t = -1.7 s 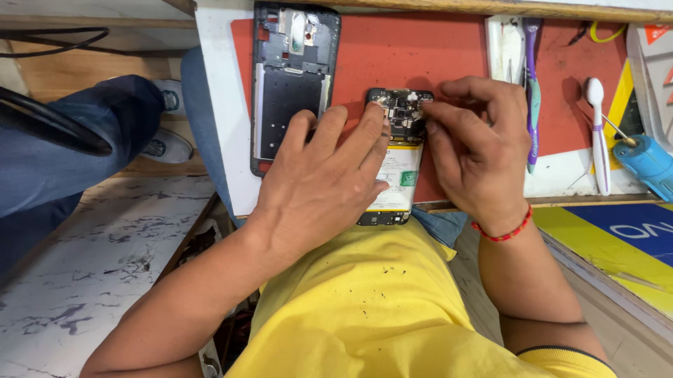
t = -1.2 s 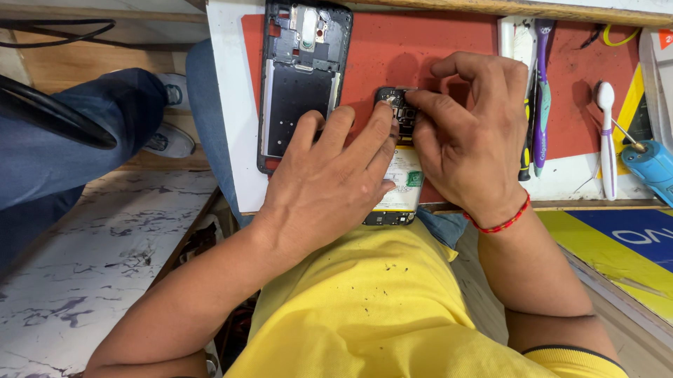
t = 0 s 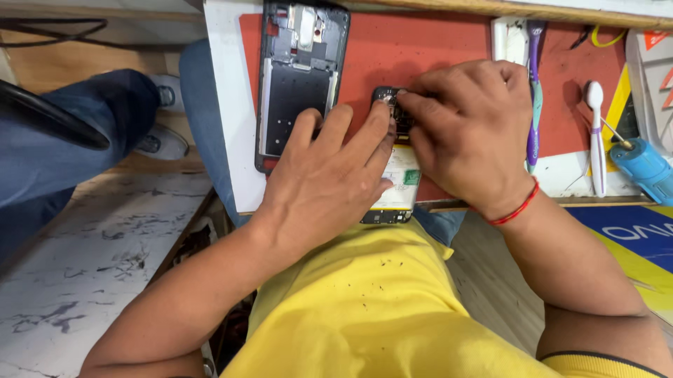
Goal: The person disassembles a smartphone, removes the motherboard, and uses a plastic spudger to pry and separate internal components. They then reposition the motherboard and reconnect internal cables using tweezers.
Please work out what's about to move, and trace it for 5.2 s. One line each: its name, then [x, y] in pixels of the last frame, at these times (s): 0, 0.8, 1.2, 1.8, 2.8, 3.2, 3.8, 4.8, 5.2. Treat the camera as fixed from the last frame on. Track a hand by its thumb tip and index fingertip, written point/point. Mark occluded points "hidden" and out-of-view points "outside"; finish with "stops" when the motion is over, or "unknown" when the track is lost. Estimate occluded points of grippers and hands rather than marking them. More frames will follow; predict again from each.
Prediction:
left hand: [387, 178]/[384, 125] [385, 180]/[386, 124] [386, 180]/[383, 125] [388, 176]/[385, 121] [392, 170]/[411, 119] [399, 167]/[417, 115] stops
right hand: [418, 118]/[408, 100] [480, 113]/[459, 85] [451, 144]/[441, 121] [454, 146]/[447, 122] [431, 157]/[426, 126] [436, 167]/[435, 149] [432, 171]/[428, 139] [430, 169]/[425, 133] [432, 164]/[428, 127]

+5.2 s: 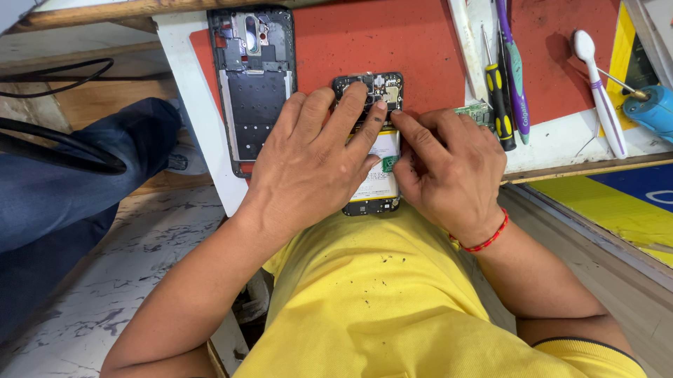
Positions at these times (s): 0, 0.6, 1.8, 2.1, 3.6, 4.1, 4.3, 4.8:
left hand: [376, 162]/[379, 104] [374, 162]/[377, 105] [367, 153]/[369, 103] [365, 147]/[362, 120] [370, 141]/[377, 97] [374, 150]/[382, 96] [371, 136]/[381, 92] [375, 145]/[380, 96]
right hand: [410, 149]/[394, 112] [412, 145]/[395, 109] [409, 145]/[392, 116] [407, 153]/[390, 123] [423, 128]/[399, 99] [417, 119]/[399, 93] [419, 95]/[414, 78] [411, 97]/[432, 37]

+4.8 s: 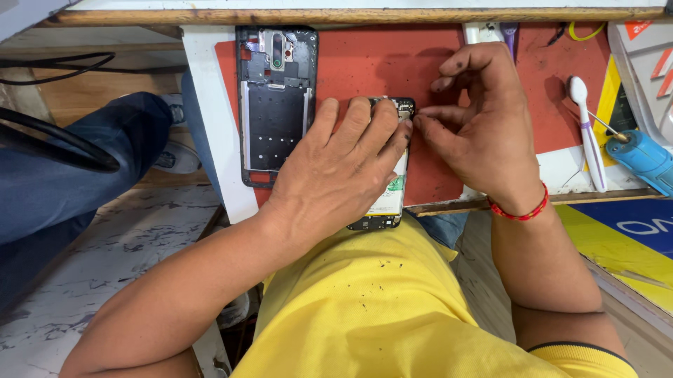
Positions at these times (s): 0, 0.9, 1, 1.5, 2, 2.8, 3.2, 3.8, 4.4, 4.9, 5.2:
dark metal tweezers: [504, 112] [504, 112] [504, 112] [504, 112] [504, 112] [504, 112] [498, 131] [599, 117] [469, 158] [457, 172] [457, 169]
right hand: [422, 121]/[450, 68] [445, 108]/[443, 94] [437, 114]/[429, 104] [487, 95]/[489, 89] [529, 119]/[534, 107] [495, 161]/[498, 145] [492, 153]/[501, 158] [602, 121]/[601, 120] [447, 143]/[461, 138] [436, 154]/[449, 154] [437, 152]/[451, 151]

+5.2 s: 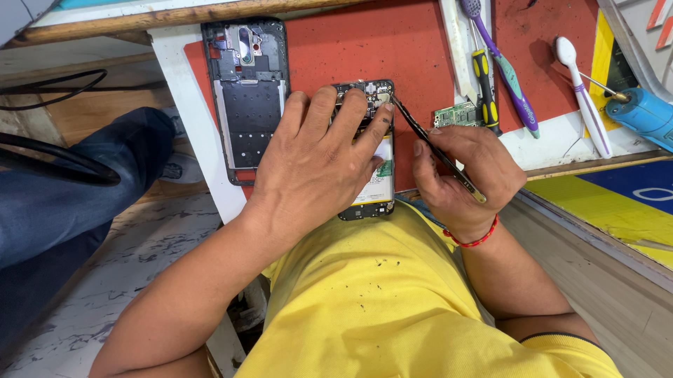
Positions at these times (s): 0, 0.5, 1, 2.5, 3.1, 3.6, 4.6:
dark metal tweezers: [441, 152] [446, 144] [464, 110] [459, 138] [458, 138] [460, 133] [467, 114]
right hand: [424, 136]/[437, 134] [429, 131]/[441, 130] [452, 110]/[457, 100] [437, 126]/[452, 122] [437, 125]/[449, 121] [438, 125]/[456, 123] [450, 108]/[459, 104]

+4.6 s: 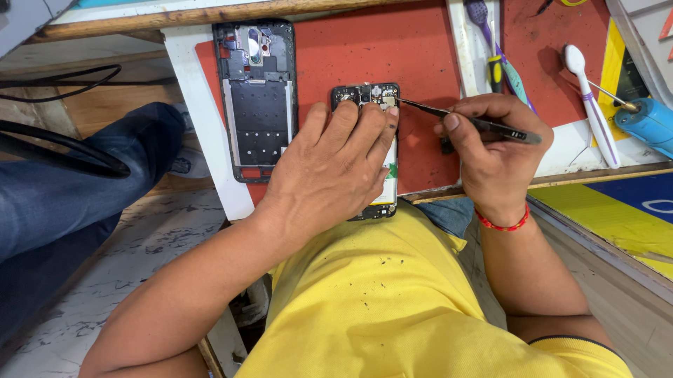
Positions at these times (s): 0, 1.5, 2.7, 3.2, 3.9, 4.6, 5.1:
dark metal tweezers: [470, 120] [436, 53] stops
left hand: [380, 163]/[384, 108] [381, 155]/[375, 119] [384, 156]/[377, 122] [389, 158]/[383, 106] [391, 165]/[384, 111] stops
right hand: [454, 113]/[463, 109] [423, 88]/[422, 76] [405, 87]/[412, 79] stops

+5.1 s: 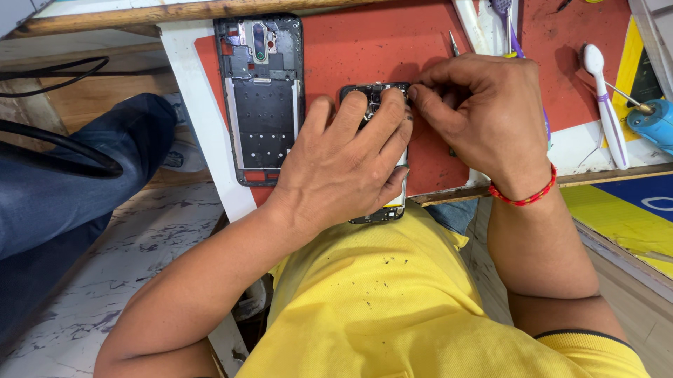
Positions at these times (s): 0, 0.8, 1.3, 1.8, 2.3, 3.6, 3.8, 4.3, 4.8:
opened smartphone with exposed motherboard and battery: [375, 152] [374, 154] [373, 152] [374, 155] [371, 158] [371, 158] [371, 163] [373, 165] [366, 174]
left hand: [401, 169]/[397, 117] [398, 170]/[397, 116] [396, 169]/[390, 120] [396, 171]/[384, 120] [394, 175]/[383, 125] [386, 168]/[376, 127] [379, 155]/[379, 129] [375, 151]/[381, 128] [353, 242]/[339, 204]
right hand: [419, 89]/[428, 80] [413, 90]/[424, 89] [427, 106]/[422, 99] [433, 127]/[410, 107] [435, 115]/[426, 105] [446, 136]/[433, 125] [426, 164]/[405, 147] [438, 159]/[427, 148] [405, 181]/[410, 161]

